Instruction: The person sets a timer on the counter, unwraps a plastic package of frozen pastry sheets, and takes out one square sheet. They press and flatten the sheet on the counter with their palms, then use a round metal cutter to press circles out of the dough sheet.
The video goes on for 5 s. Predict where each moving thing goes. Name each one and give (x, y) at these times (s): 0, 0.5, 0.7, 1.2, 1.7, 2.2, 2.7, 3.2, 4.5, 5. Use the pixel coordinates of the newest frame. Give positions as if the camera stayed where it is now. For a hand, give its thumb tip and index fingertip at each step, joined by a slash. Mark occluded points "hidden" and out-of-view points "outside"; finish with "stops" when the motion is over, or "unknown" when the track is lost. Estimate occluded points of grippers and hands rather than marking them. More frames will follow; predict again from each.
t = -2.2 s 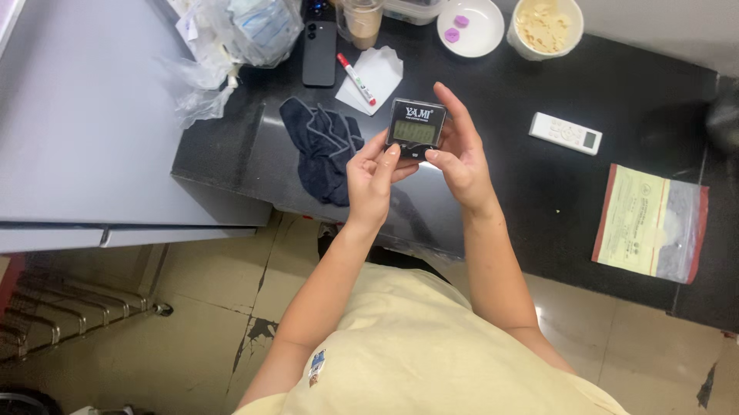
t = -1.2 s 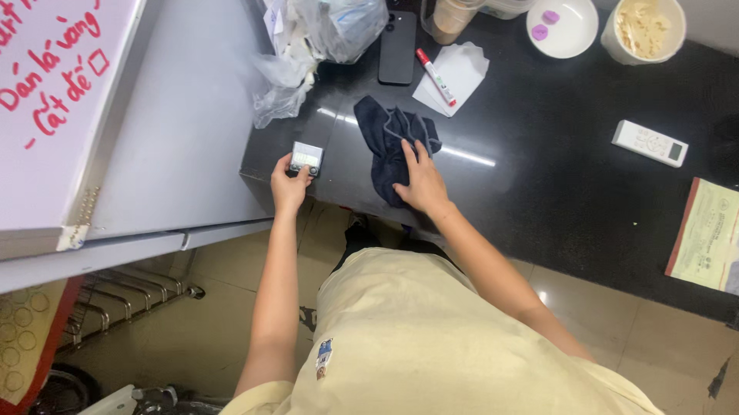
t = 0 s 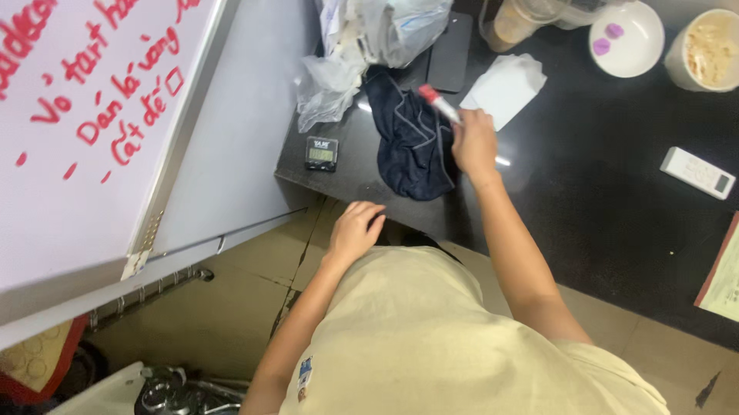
dark navy cloth: (411, 141) (402, 130) (401, 126) (398, 144) (398, 144) (398, 144) (398, 144) (398, 144) hidden hidden
red and white marker: (442, 106) (400, 93) (400, 93) (400, 93) (400, 93) (400, 93) (400, 93) (400, 93) hidden hidden
yellow zip pouch with red edges: (724, 274) (724, 274) (724, 274) outside (733, 201) (676, 215) (663, 251) (645, 253) (732, 332) outside
left hand: (381, 217)/(382, 207) (418, 182)/(421, 178) (401, 166)/(415, 152) (455, 203)/(470, 186) (672, 246)/(701, 223) (671, 249)/(686, 233) (654, 276)/(652, 271) (632, 278)/(646, 240) (681, 318)/(672, 321) outside
right hand: (457, 123)/(458, 110) (416, 150)/(416, 129) (457, 208)/(459, 190) outside (716, 266)/(719, 263) (686, 262)/(684, 257) (686, 302)/(729, 295) (679, 288)/(681, 289) (716, 373)/(721, 362) outside

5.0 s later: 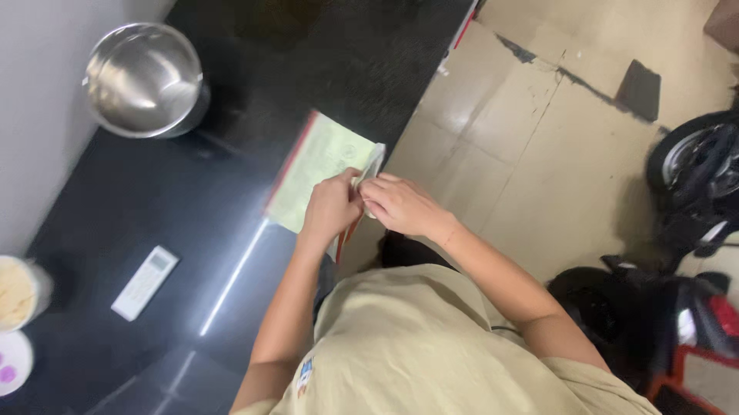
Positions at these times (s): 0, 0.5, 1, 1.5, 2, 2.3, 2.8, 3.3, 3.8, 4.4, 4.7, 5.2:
yellow zip pouch with red edges: (323, 179) (386, 79) (368, 25) (384, 1) outside outside (241, 199) (135, 358) (142, 366) stops
steel mixing bowl: (144, 81) (144, 81) (144, 81) (144, 81) (144, 81) (144, 81) (144, 81) (144, 81) (121, 110) (94, 173) (88, 178) (88, 178)
clear plastic bag: hidden outside outside outside outside outside outside outside outside outside outside (199, 3)
blue printed pastry package: hidden outside outside outside outside outside outside outside outside outside outside (198, 9)
left hand: (353, 192)/(357, 176) (394, 74)/(395, 50) (364, 7)/outside outside outside outside (223, 189)/(197, 181) (158, 276)/(127, 292) (124, 140)/(135, 161) (97, 208)/(83, 218) (160, 8)/(150, 18) (160, 11)/outside
right hand: (368, 205)/(369, 199) (405, 74)/(405, 68) outside outside outside outside (364, 11)/(354, 16) (220, 64)/(221, 69) (158, 84)/(160, 80) outside outside outside

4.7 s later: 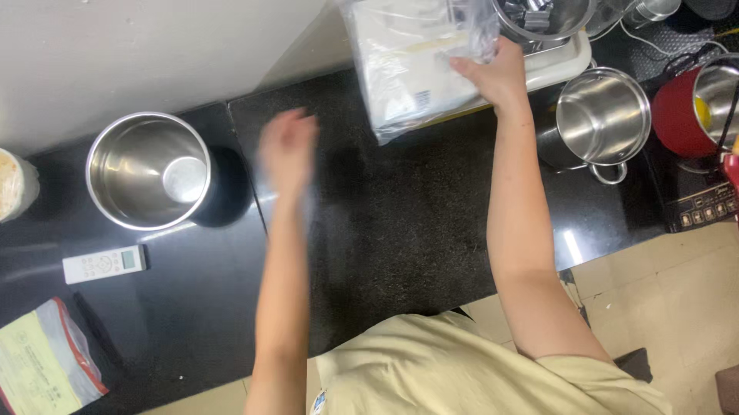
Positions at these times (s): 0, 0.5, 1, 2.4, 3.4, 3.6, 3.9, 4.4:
clear plastic bag: (423, 63) (336, 160) (376, 220) (348, 238) (331, 241) (330, 242) (328, 244) (336, 239)
blue printed pastry package: (416, 62) (332, 159) (364, 225) (348, 238) (327, 246) (327, 247) (325, 246) (331, 243)
left hand: (308, 124)/(296, 115) (302, 137)/(320, 109) (337, 230)/(334, 217) (297, 232)/(313, 241) (384, 224)/(375, 233) (381, 227)/(378, 236) (370, 235)/(356, 225) (397, 224)/(386, 230)
right hand: (455, 62)/(476, 43) (396, 180)/(377, 160) (409, 163)/(414, 165) (378, 241)/(385, 240) (372, 227)/(370, 227) (368, 241)/(368, 239) (368, 224)/(366, 216) (382, 173)/(382, 155)

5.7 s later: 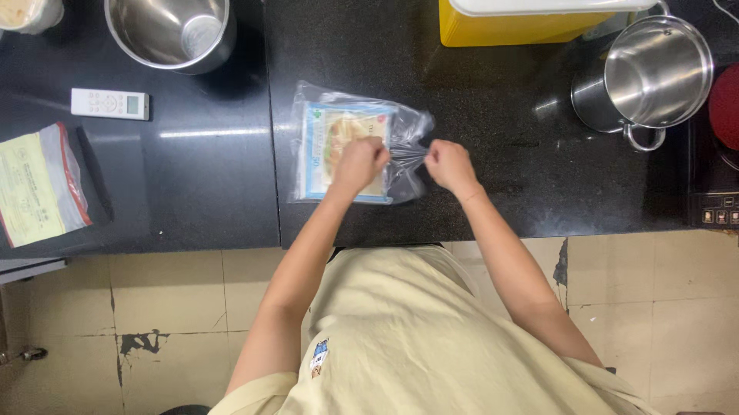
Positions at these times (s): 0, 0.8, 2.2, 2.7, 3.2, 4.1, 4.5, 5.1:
clear plastic bag: (358, 146) (365, 148) (280, 162) stops
blue printed pastry package: (346, 152) (357, 153) (294, 157) (298, 158) (299, 158) (305, 159) (306, 160) (297, 161)
left hand: (390, 148)/(383, 154) (309, 141)/(299, 135) (304, 164)/(285, 144) (329, 177)/(287, 131) (336, 180)/(319, 134) (333, 179)/(318, 140) (360, 165)/(349, 166) (342, 169)/(336, 169)
right hand: (424, 152)/(427, 156) (375, 150)/(381, 146) (318, 165)/(310, 142) (319, 162)/(318, 150) (319, 158)/(324, 153) (359, 146)/(361, 140) (351, 147)/(355, 148) (342, 147)/(346, 141)

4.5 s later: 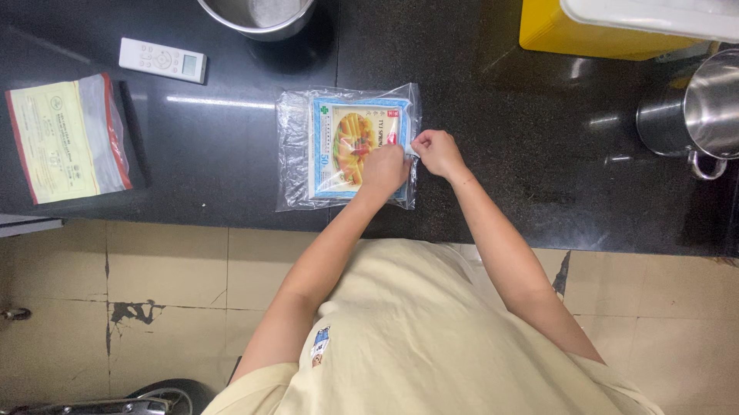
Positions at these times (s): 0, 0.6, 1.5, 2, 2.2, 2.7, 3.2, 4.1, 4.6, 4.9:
blue printed pastry package: (360, 148) (358, 148) (344, 147) (337, 144) stops
stack of square pastry sheets: hidden hidden hidden (455, 125) (444, 116) (359, 99) (376, 118) (381, 109) (384, 96) (371, 83)
left hand: (412, 159)/(399, 158) (400, 162)/(393, 161) (284, 119)/(298, 122) (272, 123)/(277, 128) (283, 120)/(263, 112) (369, 124)/(354, 94) (377, 119)/(370, 96) (386, 113)/(382, 97) (370, 107)/(371, 106) (406, 109)/(392, 113)
right hand: (408, 140)/(410, 141) (403, 139)/(406, 134) (362, 129)/(364, 116) (481, 92)/(480, 76) (481, 89)/(479, 75) (376, 132)/(374, 96) (388, 119)/(383, 102) (389, 116)/(392, 98) (407, 95)/(408, 76) (406, 95)/(402, 79)

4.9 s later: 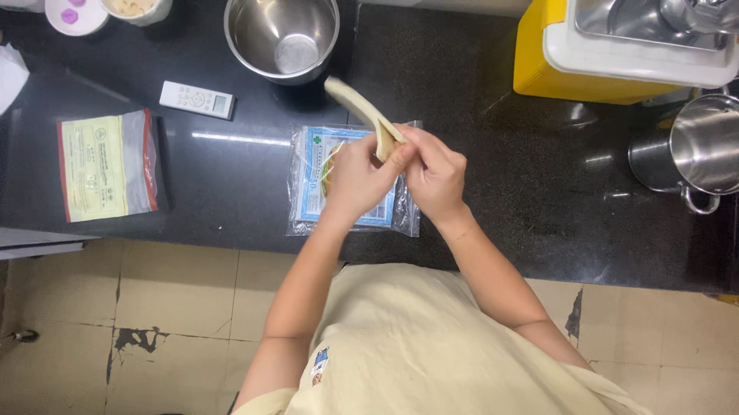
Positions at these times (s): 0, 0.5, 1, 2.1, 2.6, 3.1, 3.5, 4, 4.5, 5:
blue printed pastry package: (346, 176) (346, 176) (346, 176) (346, 176) (349, 178) (348, 175) (347, 170) (344, 170) (349, 163) (407, 157)
stack of square pastry sheets: (375, 124) (402, 148) (382, 191) (449, 203) (495, 202) (464, 166) (424, 188) (415, 189) (418, 187) (406, 160)
stack of square pastry sheets: hidden (458, 117) (520, 127) (558, 185) stops
left hand: (406, 147)/(395, 150) (407, 191)/(395, 205) (325, 216)/(323, 230) (408, 161)/(431, 160) (394, 197)/(375, 186) (381, 184)/(375, 190) (380, 175)/(376, 176) (384, 153)/(378, 155) (383, 142)/(382, 140) (439, 168)/(436, 165)
right hand: (405, 135)/(403, 121) (479, 84)/(472, 93) (559, 86)/(549, 92) (497, 202)/(475, 181) (517, 208)/(520, 197) (482, 186)/(480, 177) (442, 199)/(441, 195) (438, 196)/(434, 191) (440, 193)/(437, 189) (419, 173)/(411, 166)

